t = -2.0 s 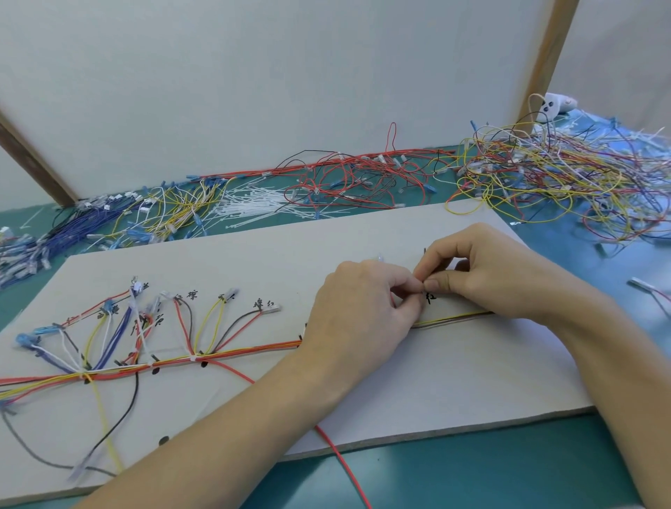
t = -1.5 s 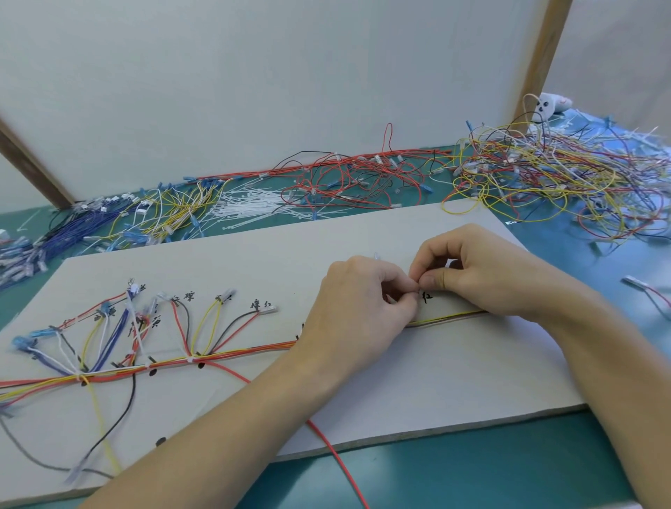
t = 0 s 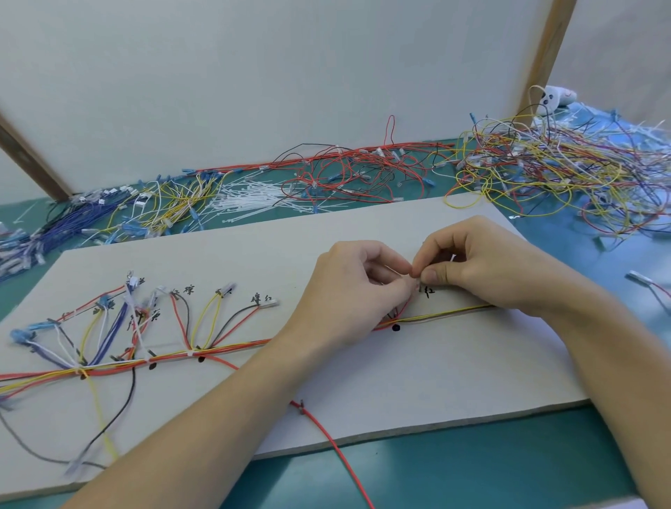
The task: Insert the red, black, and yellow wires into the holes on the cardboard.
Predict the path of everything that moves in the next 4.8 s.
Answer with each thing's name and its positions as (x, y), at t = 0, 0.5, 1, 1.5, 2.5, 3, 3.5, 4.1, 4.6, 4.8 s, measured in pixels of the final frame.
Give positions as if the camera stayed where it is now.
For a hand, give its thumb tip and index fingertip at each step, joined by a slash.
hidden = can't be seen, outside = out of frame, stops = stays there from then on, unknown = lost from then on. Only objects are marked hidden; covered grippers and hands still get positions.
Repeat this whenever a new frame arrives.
short red wire with clear terminal: (408, 299) (415, 280) hidden hidden hidden hidden (417, 287) (419, 288) (412, 298) (410, 302)
left hand: (411, 280)/(408, 273) (411, 291)/(414, 293) (406, 290)/(412, 286) (403, 308)/(407, 314) (413, 308)/(413, 309) (413, 311)/(409, 305) (405, 299)/(414, 294) (409, 292)/(428, 289) (412, 295)/(420, 306) (396, 273)/(402, 286)
right hand: (419, 276)/(414, 276) (421, 271)/(415, 273) (427, 282)/(415, 277) (429, 299)/(426, 297) (428, 305)/(418, 294) (416, 291)/(408, 288) (419, 277)/(409, 276) (424, 277)/(414, 281) (421, 288)/(411, 287) (420, 268)/(406, 271)

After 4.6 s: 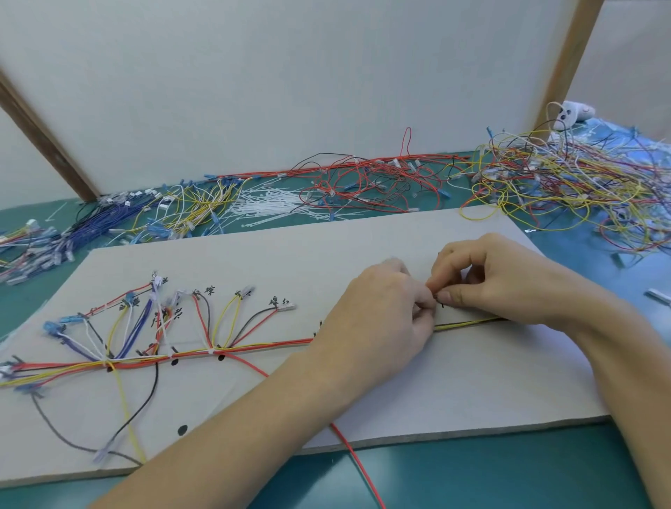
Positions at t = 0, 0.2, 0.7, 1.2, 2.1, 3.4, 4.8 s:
long red wire: (335, 430) (335, 430) (335, 430) (330, 422) (345, 379) (428, 322) (428, 297)
left hand: (428, 304)/(436, 315) (413, 282)/(419, 295) (364, 303)/(377, 301) (327, 261)/(339, 258) (333, 270)/(346, 269) (410, 322)/(419, 324) (407, 323)/(423, 321)
right hand: (436, 297)/(427, 296) (437, 277)/(423, 280) (289, 449)/(331, 411) (314, 421)/(331, 410) (359, 376)/(356, 390) (499, 294)/(512, 300) (438, 250)/(437, 253)

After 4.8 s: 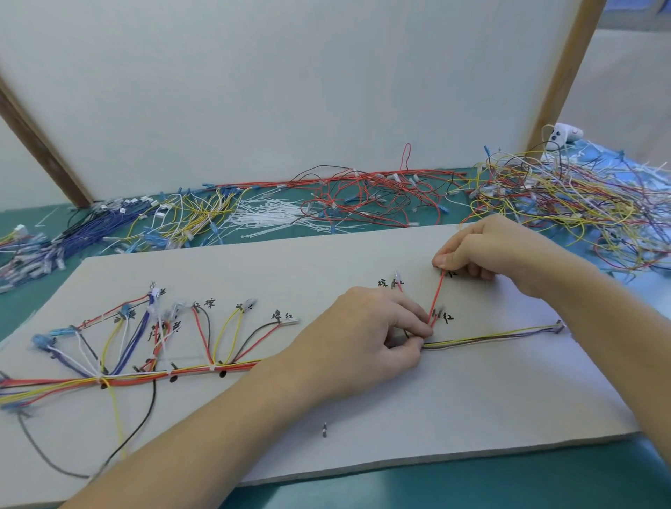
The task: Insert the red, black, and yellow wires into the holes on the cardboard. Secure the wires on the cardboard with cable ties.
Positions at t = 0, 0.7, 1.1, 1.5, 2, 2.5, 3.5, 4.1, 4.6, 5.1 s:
long red wire: (431, 313) (435, 304) (437, 301) (436, 303) (435, 302) (435, 301) (370, 358) stops
left hand: (412, 339)/(428, 338) (415, 339)/(427, 340) (418, 341)/(430, 341) (417, 340)/(430, 339) (416, 339)/(431, 336) (417, 339)/(432, 334) (238, 223)/(247, 228) (242, 234)/(249, 235) (200, 167)/(217, 176) (297, 252)/(313, 265)
right hand: (440, 265)/(439, 268) (432, 262)/(433, 256) (425, 258)/(430, 242) (431, 256)/(425, 254) (448, 261)/(438, 262) (451, 272)/(438, 272) (439, 256)/(418, 268) (430, 257)/(412, 265) (426, 235)/(406, 235) (322, 250)/(309, 235)

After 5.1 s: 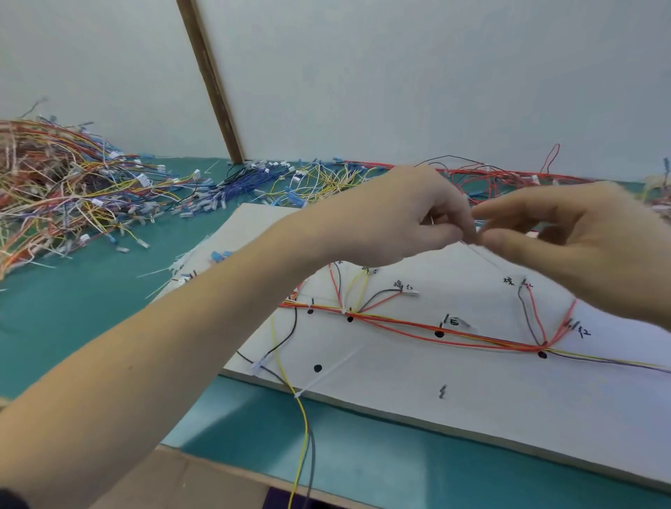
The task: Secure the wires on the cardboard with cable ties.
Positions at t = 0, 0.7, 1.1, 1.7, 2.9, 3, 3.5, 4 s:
white cable tie: (481, 253) (455, 249) (461, 243) (459, 252) (435, 305) (434, 307) (439, 299) (443, 306)
left hand: (451, 227)/(463, 243) (445, 252)/(445, 241) (445, 264)/(450, 262) (448, 271)/(441, 271) (421, 326)/(428, 324) (422, 327)/(429, 324) (416, 327)/(446, 341) (466, 366)/(446, 340)
right hand: (487, 227)/(471, 213) (464, 245)/(456, 239) (480, 232)/(460, 229) (473, 233)/(455, 239) (434, 284)/(425, 281) (436, 289)/(428, 288) (437, 310)/(431, 306) (444, 308)/(432, 315)

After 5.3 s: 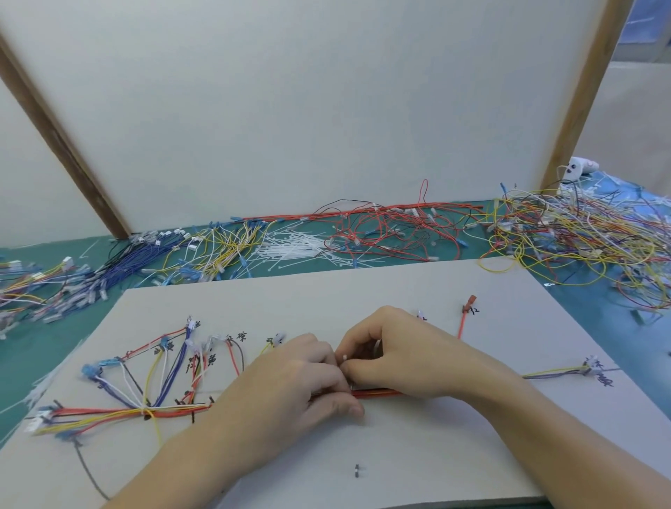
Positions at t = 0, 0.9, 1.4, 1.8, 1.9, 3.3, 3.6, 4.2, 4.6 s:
white cable tie: (345, 363) (338, 391) (337, 391) (346, 385) (345, 385) (339, 390) stops
left hand: (367, 406)/(353, 406) (347, 386)/(341, 377) (347, 378)/(342, 376) (340, 383)/(343, 381) (339, 381)/(341, 380) (343, 378)/(343, 372) (339, 379)/(344, 372) (338, 372)/(341, 366) (338, 370)/(342, 356)
right hand: (347, 369)/(339, 377) (343, 360)/(336, 367) (347, 360)/(341, 366) stops

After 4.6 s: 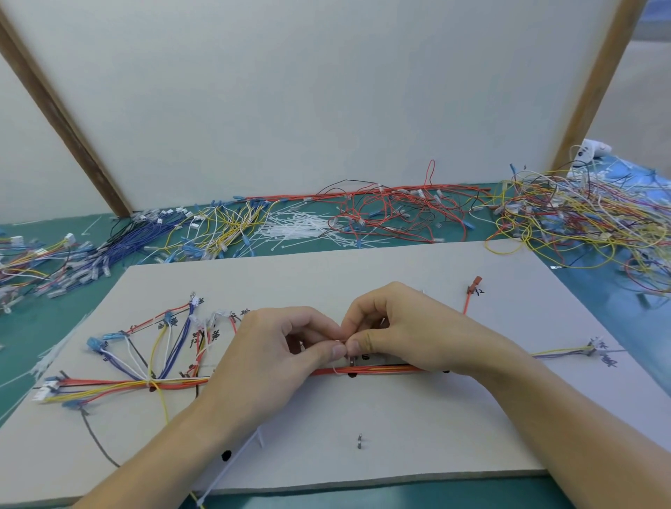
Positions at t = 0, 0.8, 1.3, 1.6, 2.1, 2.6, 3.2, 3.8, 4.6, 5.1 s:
left hand: (341, 346)/(346, 332) (338, 349)/(345, 335) (334, 350)/(343, 345) (332, 353)/(344, 346) (335, 347)/(345, 343) (333, 350)/(342, 346) (334, 354)/(346, 350) (334, 353)/(346, 346) (340, 349)/(346, 347) (340, 349)/(342, 350)

